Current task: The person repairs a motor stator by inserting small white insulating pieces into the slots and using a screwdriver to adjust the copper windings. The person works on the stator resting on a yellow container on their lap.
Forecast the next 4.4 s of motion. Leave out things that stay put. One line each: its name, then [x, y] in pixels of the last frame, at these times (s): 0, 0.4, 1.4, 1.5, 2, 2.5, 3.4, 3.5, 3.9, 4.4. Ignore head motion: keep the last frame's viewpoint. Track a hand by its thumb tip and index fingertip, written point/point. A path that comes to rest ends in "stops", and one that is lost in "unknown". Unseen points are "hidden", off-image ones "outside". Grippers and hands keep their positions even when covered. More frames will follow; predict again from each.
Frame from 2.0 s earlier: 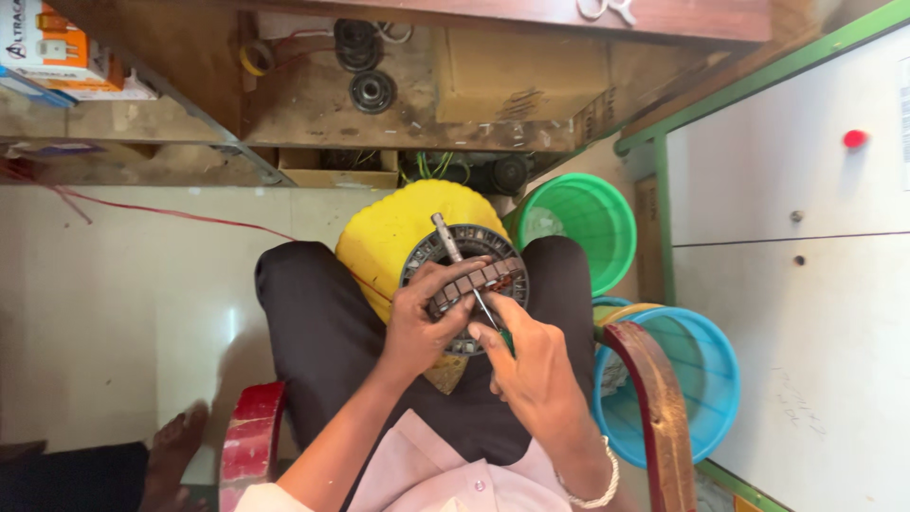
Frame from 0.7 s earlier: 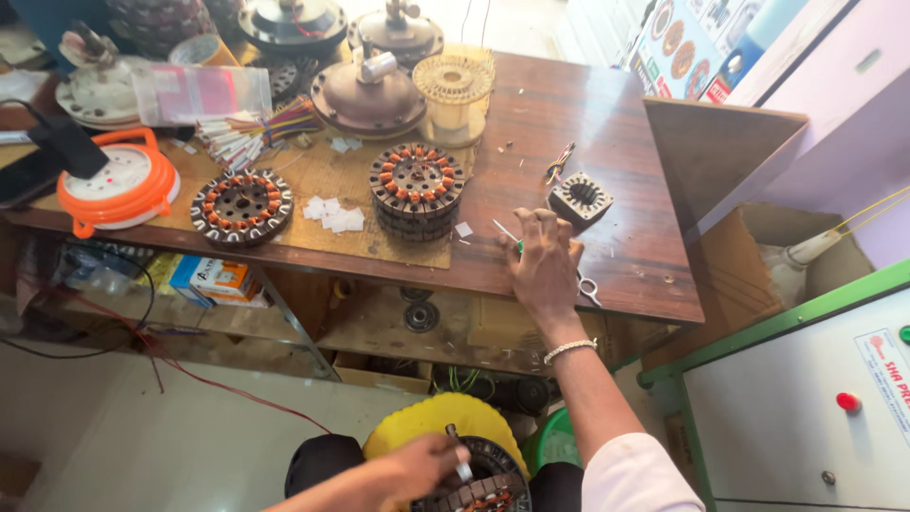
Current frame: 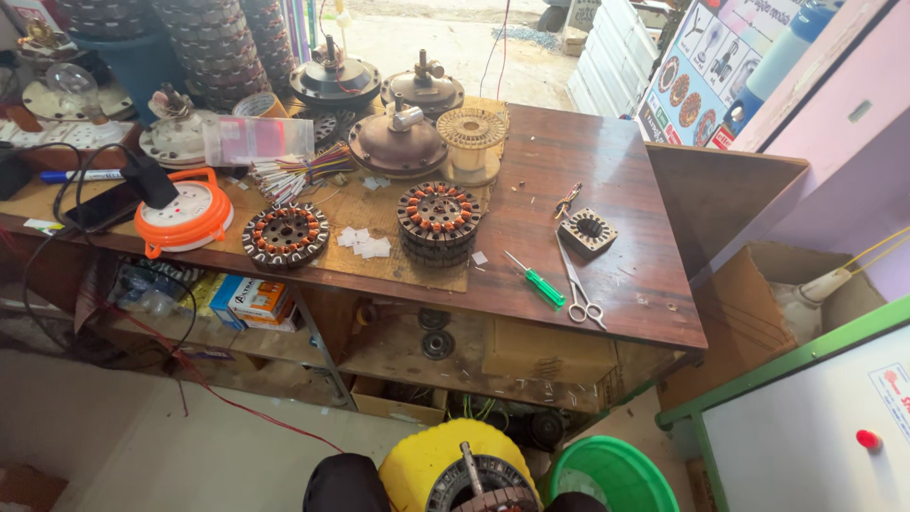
copper-wound stator with steel shaft: [493, 503] [493, 503] [486, 457] [484, 460] [474, 467] [469, 469] [476, 472] [474, 475] [474, 481] [477, 483]
small white insulating piece: [530, 483] [593, 511] [506, 511] [505, 511] [510, 485] [503, 485] [496, 485] [496, 488] [496, 488] hidden
left hand: [477, 457]/[481, 469] outside [491, 487]/[494, 456] [489, 488]/[493, 460] [490, 493]/[494, 462] [490, 493]/[493, 459] [489, 491]/[499, 469] [492, 497]/[499, 472] [499, 498]/[494, 485] [505, 498]/[499, 486]
right hand: [514, 451]/[511, 451] outside/[593, 509] [509, 507]/[514, 502] [510, 509]/[514, 504] [520, 487]/[518, 478] [519, 487]/[508, 472] [517, 494]/[502, 481] [516, 497]/[499, 484] [522, 507]/[497, 490] [510, 498]/[491, 487]

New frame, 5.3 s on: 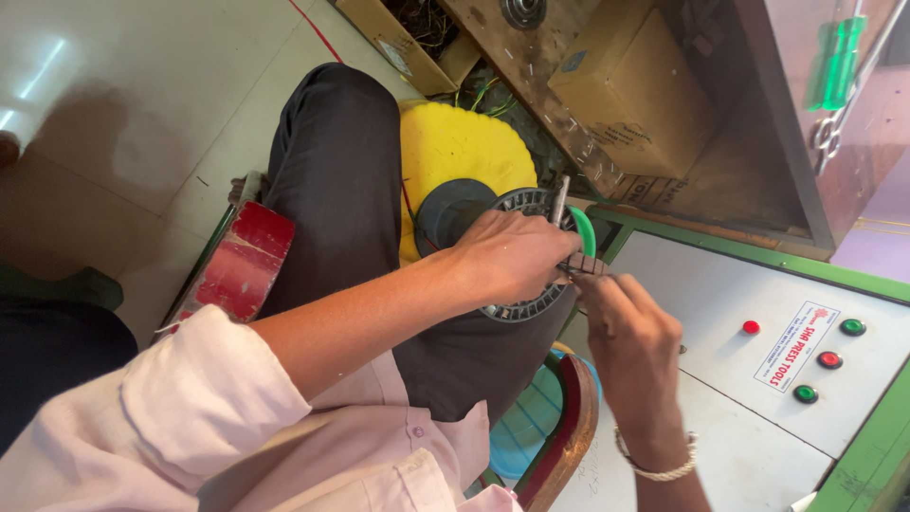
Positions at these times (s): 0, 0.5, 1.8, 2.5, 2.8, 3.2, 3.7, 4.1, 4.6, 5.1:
copper-wound stator with steel shaft: [572, 265] [572, 270] [544, 287] [541, 295] [540, 293] [536, 292] [550, 284] [568, 280] [560, 270] [558, 282]
small white insulating piece: hidden [571, 283] [544, 303] hidden hidden hidden hidden hidden hidden hidden
left hand: [561, 275]/[559, 258] [560, 285]/[588, 247] [532, 303]/[549, 266] [530, 305]/[545, 279] [526, 305]/[548, 277] [523, 306]/[542, 278] [542, 303]/[565, 271] [557, 293]/[578, 268] [541, 287]/[567, 257] [529, 294]/[560, 264]
right hand: [586, 291]/[577, 270] [576, 295]/[588, 280] [542, 313]/[565, 266] [545, 314]/[572, 279] [545, 311]/[571, 278] [545, 317]/[564, 281] [555, 304]/[586, 268] [562, 294]/[594, 263] [564, 290]/[593, 263] [567, 297]/[598, 270]

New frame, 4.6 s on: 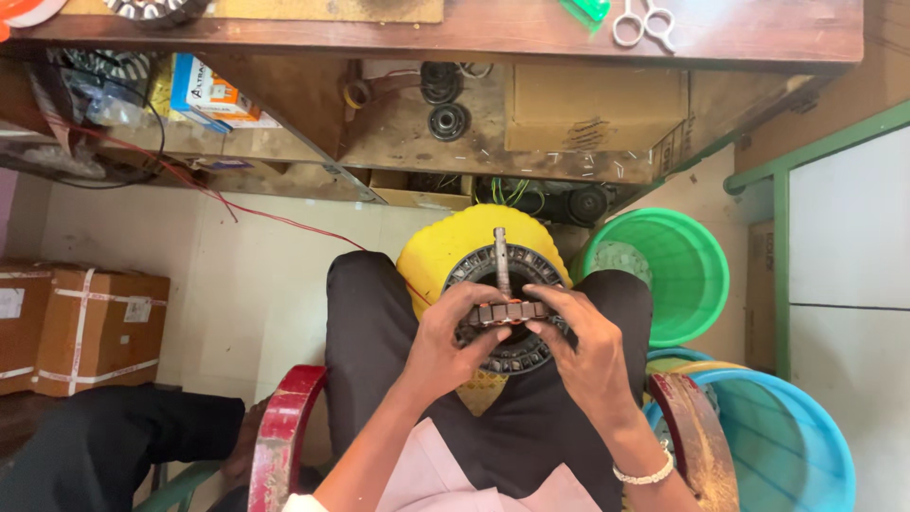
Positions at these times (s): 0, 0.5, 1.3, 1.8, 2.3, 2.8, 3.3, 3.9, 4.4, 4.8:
copper-wound stator with steel shaft: [508, 311] [514, 322] [507, 336] [515, 332] [516, 305] [518, 296] [522, 286] [515, 283] [510, 274] [514, 276]
left hand: [504, 334]/[500, 299] [508, 344]/[504, 306] [476, 348]/[497, 314] [502, 354]/[514, 313] [518, 337]/[515, 283] [505, 319]/[507, 276] [510, 303]/[531, 241] [519, 311]/[520, 260] [512, 296]/[526, 247] [519, 299]/[518, 252]
right hand: [531, 324]/[534, 288] [534, 329]/[535, 293] [543, 364]/[528, 312] [544, 353]/[538, 307] [534, 334]/[547, 279] [551, 327]/[553, 293] [558, 335]/[570, 300] [588, 337]/[578, 325] [597, 304]/[587, 292] outside

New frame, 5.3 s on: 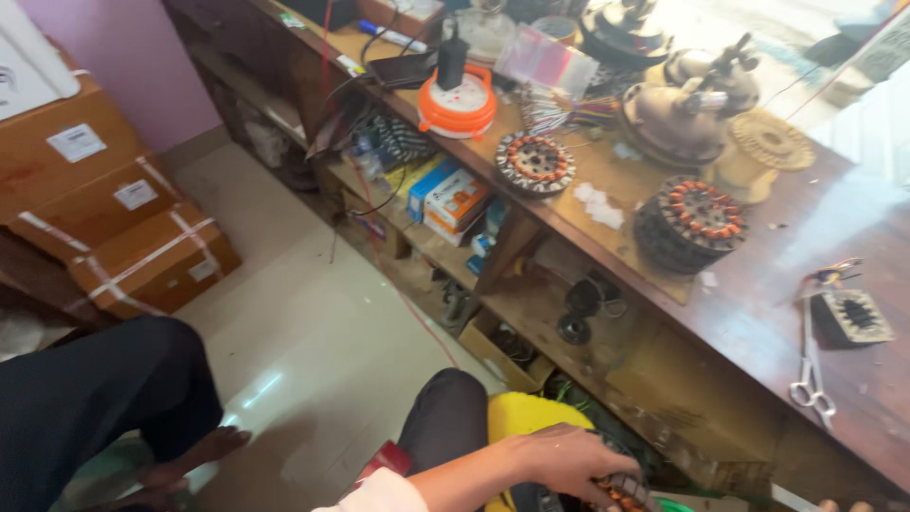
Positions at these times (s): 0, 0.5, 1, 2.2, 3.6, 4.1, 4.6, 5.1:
copper-wound stator with steel shaft: [620, 492] [629, 489] [622, 488] [627, 485] [625, 490] outside stops
green-handled screwdriver: [674, 505] outside outside outside outside [819, 421] hidden hidden
left hand: [611, 511]/[629, 482] [625, 505]/[650, 472] [615, 510]/[639, 476] outside/[643, 482] outside/[646, 491] outside outside/[638, 495] outside
right hand: [772, 449]/[786, 437] outside outside/[760, 498] outside outside [812, 437]/[812, 429] [720, 501]/[712, 486] outside

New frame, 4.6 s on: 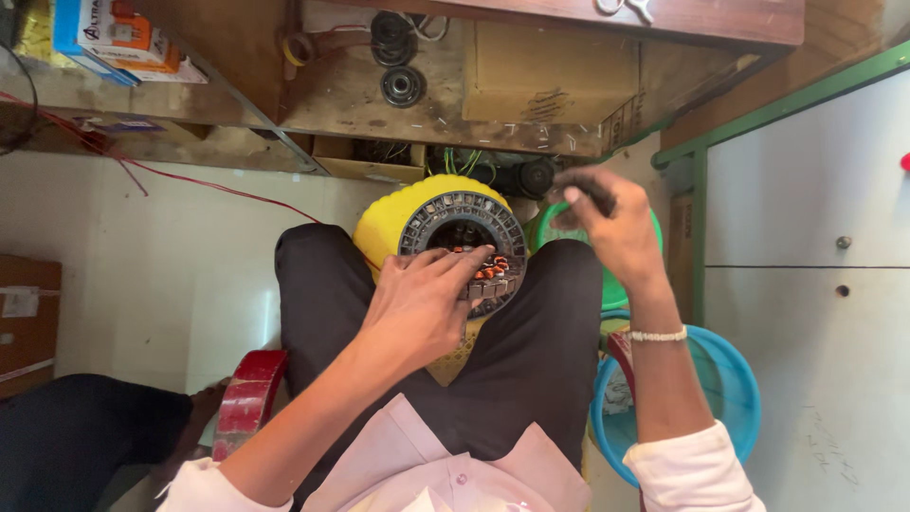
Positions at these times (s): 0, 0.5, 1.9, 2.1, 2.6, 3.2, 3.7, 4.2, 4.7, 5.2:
copper-wound stator with steel shaft: [481, 280] [486, 273] [451, 286] stops
steel scissors: [624, 7] [624, 7] outside outside [604, 148] [515, 215] [508, 218] [536, 196] [616, 35] outside
small white insulating piece: hidden hidden hidden outside [301, 24] [483, 125] [476, 132] [457, 93] [362, 190] [385, 267]
left hand: [466, 301]/[485, 246] [470, 323]/[489, 266] [256, 12]/outside [259, 26]/outside [291, 26]/outside [477, 114]/[477, 114] [470, 115]/[474, 121] [449, 86]/[456, 80] [347, 202]/[356, 183] [374, 272]/[383, 265]
right hand: [569, 188]/[558, 178] [647, 166]/[629, 163] [617, 25]/outside [609, 62]/outside [561, 225]/[561, 197] [507, 302]/[485, 256] [508, 306]/[480, 261] [518, 264]/[510, 243] [600, 93]/[639, 47] outside

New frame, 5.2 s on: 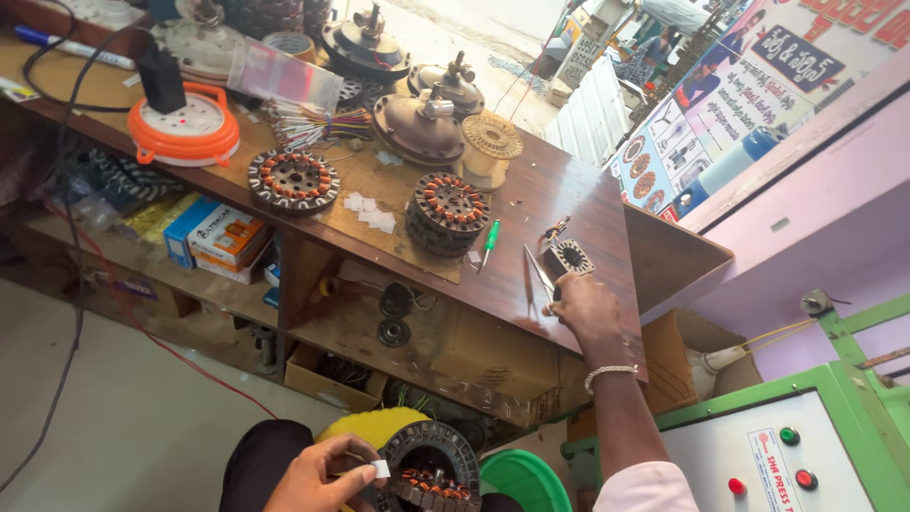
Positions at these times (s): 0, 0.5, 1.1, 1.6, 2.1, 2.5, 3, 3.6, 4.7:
steel scissors: [543, 277] [577, 309] stops
small white insulating piece: [380, 468] outside outside outside outside outside hidden hidden hidden
left hand: [371, 470]/[376, 466] [433, 504]/[429, 499] outside outside outside/[378, 505] outside outside/[407, 509] outside outside
right hand: [549, 312]/[559, 295] [472, 510]/[465, 485] outside outside outside/[408, 509] outside outside/[434, 507] outside outside

